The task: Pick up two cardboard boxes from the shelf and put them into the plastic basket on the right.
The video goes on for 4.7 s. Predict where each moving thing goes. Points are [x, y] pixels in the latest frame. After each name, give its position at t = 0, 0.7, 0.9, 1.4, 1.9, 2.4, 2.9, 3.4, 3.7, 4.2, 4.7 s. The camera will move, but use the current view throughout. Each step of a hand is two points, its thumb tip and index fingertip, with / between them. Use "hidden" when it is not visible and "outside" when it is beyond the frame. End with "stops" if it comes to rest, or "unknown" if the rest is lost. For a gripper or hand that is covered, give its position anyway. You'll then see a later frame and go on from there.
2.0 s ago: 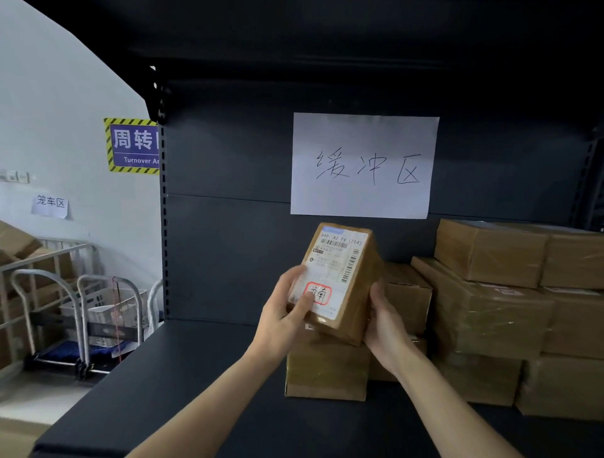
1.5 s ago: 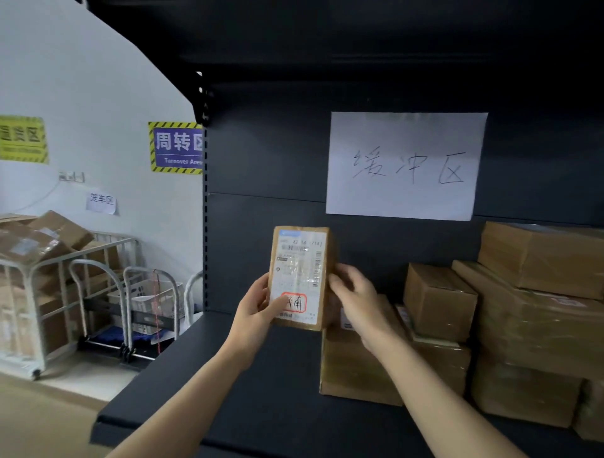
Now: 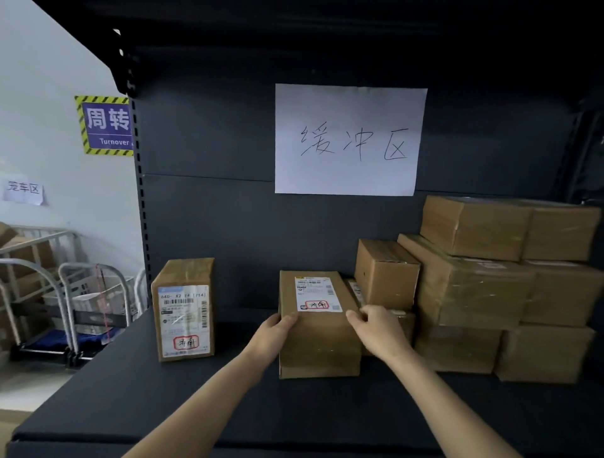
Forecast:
small taped cardboard box with blue-topped label: [185, 310] [185, 310] [185, 310] [185, 310] [184, 306] [183, 313] [167, 318] [11, 376] outside hidden hidden
large cardboard box with white label: [318, 321] [288, 296] [283, 303] [254, 294] [254, 290] [257, 297] [255, 297] [163, 325] outside outside outside
left hand: [296, 309]/[293, 311] [254, 359]/[252, 306] [244, 363]/[230, 322] [165, 359]/[144, 340] [180, 359]/[174, 308] [178, 364]/[171, 323] [167, 367]/[146, 323] [11, 430]/outside outside unknown
right hand: [349, 309]/[357, 324] [307, 349]/[323, 311] [295, 349]/[309, 317] [267, 332]/[279, 313] [267, 344]/[279, 309] [272, 346]/[281, 316] [280, 337]/[287, 316] [206, 357]/[212, 331] [70, 390]/[77, 364] outside outside

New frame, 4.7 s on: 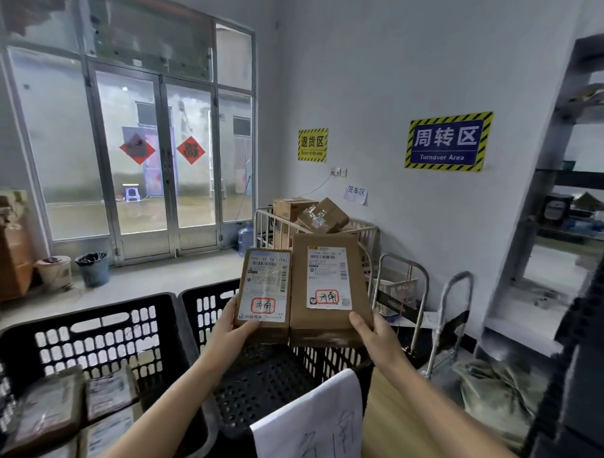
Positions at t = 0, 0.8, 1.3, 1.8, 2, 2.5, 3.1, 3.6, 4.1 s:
small taped cardboard box with blue-topped label: [265, 293] [224, 326] [221, 354] [218, 353] [221, 346] [219, 352] stops
large cardboard box with white label: [329, 288] [264, 315] [255, 337] [254, 341] [255, 335] [255, 332] [256, 337] stops
left hand: [260, 320]/[255, 291] [215, 333]/[209, 333] [217, 363]/[210, 366] [217, 363]/[195, 367] [231, 351]/[210, 341] [231, 359]/[212, 352] [234, 363]/[223, 356] [245, 363]/[236, 354] [282, 373]/[276, 348]
right hand: [350, 312]/[349, 304] [284, 323]/[284, 328] [275, 348]/[273, 351] [265, 347]/[274, 342] [260, 346]/[265, 326] [261, 338]/[262, 334] [275, 342]/[275, 333] [290, 343]/[294, 339] [335, 366]/[341, 357]

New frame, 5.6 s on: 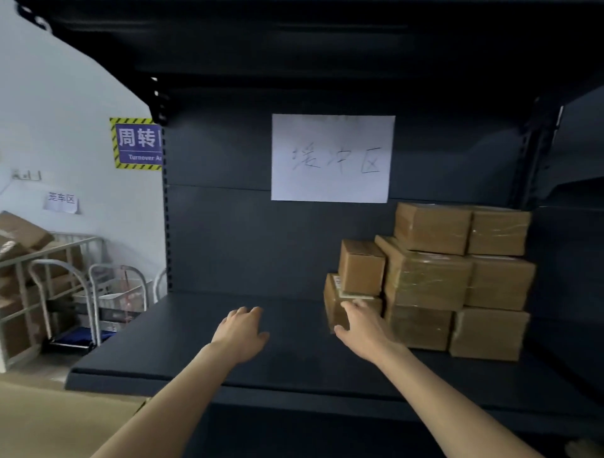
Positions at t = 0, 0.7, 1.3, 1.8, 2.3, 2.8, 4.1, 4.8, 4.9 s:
small cardboard box with pen-marked label: [361, 267] [362, 260] [334, 254] [268, 261] [246, 294] stops
taped cardboard box with green-edged label: [347, 304] [347, 304] [347, 304] [347, 304] [347, 304] [347, 304] [318, 295] [305, 293] [303, 291]
left hand: [265, 329]/[258, 310] [343, 259]/[327, 253] [316, 257]/[314, 246] [246, 271]/[255, 270] [233, 318]/[238, 299] [249, 298]/[235, 284] [301, 324]/[293, 297] [231, 331]/[216, 314] [229, 329]/[211, 304]
right hand: [335, 320]/[341, 301] [353, 277]/[383, 259] [342, 252]/[346, 249] [278, 281]/[287, 258] [254, 315]/[258, 295] [285, 303]/[293, 279] [328, 328]/[337, 303] [310, 332]/[323, 300] [307, 330]/[320, 299]

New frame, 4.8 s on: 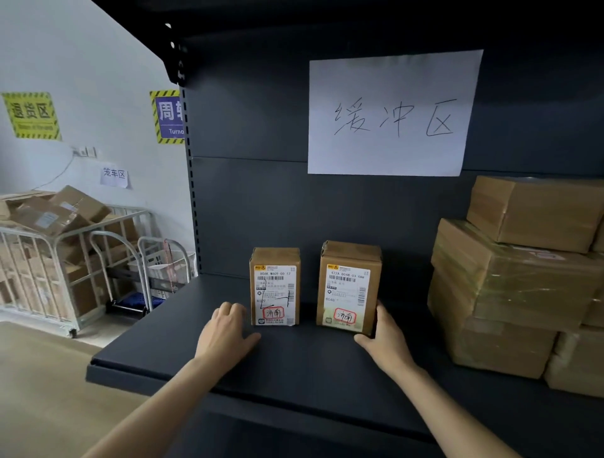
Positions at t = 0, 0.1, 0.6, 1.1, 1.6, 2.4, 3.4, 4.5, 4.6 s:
small cardboard box with pen-marked label: [276, 287] [276, 287] [279, 283] [278, 283] [269, 286] [19, 352] outside outside outside
taped cardboard box with green-edged label: [349, 288] [346, 286] [335, 280] [335, 279] [341, 282] [144, 316] outside outside outside
left hand: [261, 328]/[244, 306] [259, 325]/[240, 294] [267, 318]/[264, 283] [267, 317]/[261, 285] [260, 324]/[247, 287] [20, 407]/[6, 353] outside outside outside
right hand: [354, 335]/[370, 297] [350, 332]/[367, 295] [343, 322]/[352, 285] [338, 321]/[348, 289] [343, 325]/[350, 284] [167, 356]/[167, 322] outside outside outside

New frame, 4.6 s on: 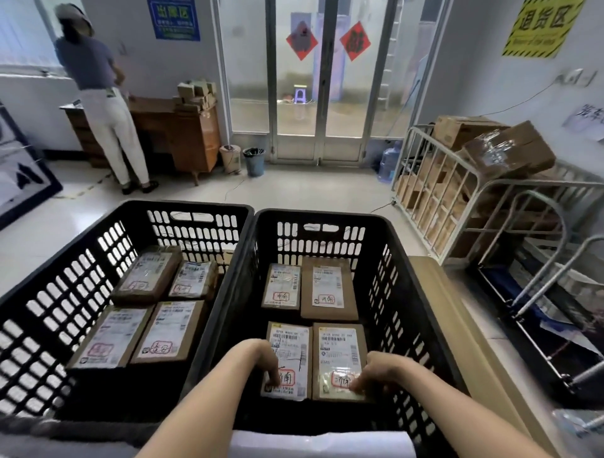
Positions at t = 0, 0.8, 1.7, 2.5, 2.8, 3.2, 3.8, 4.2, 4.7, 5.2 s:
small cardboard box with pen-marked label: [288, 361] [276, 354] [278, 350] [276, 357] [276, 357] hidden hidden hidden hidden hidden
taped cardboard box with green-edged label: [340, 362] [324, 361] [324, 359] [321, 366] [321, 366] [321, 366] [321, 366] hidden hidden hidden
left hand: [275, 384]/[271, 373] [277, 361]/[257, 351] [271, 362]/[275, 328] [299, 364]/[296, 320] [307, 375]/[311, 330] outside/[334, 419] unknown
right hand: [350, 386]/[351, 379] [332, 385]/[334, 372] [326, 380]/[318, 336] [334, 376]/[342, 343] [350, 393]/[368, 351] outside unknown

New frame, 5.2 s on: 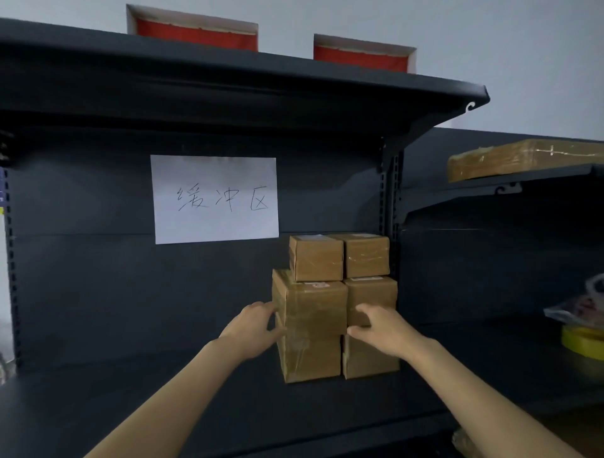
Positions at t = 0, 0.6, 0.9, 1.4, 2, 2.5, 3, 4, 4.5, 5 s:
small cardboard box with scribbled label: [316, 258] [318, 261] [317, 261] [284, 229] [196, 323] [194, 357] [197, 345] stops
small cardboard box with wraparound label: [365, 255] [365, 255] [365, 255] [365, 255] [365, 255] [365, 255] [365, 255] [364, 255] [358, 244] [315, 231]
left hand: [289, 322]/[284, 305] [298, 237]/[295, 247] [299, 232]/[297, 252] [277, 256]/[265, 230] [184, 356]/[170, 325] [195, 393]/[169, 371] [186, 354]/[148, 310] [357, 244]/[341, 244] [335, 223]/[330, 232] [292, 250]/[292, 245]
right hand: [345, 325]/[354, 299] [328, 252]/[341, 244] [330, 249]/[342, 237] [300, 251]/[304, 237] [213, 346]/[217, 332] [209, 391]/[218, 370] [228, 339]/[235, 303] [388, 259]/[399, 244] [376, 240]/[376, 234] [336, 251]/[342, 243]

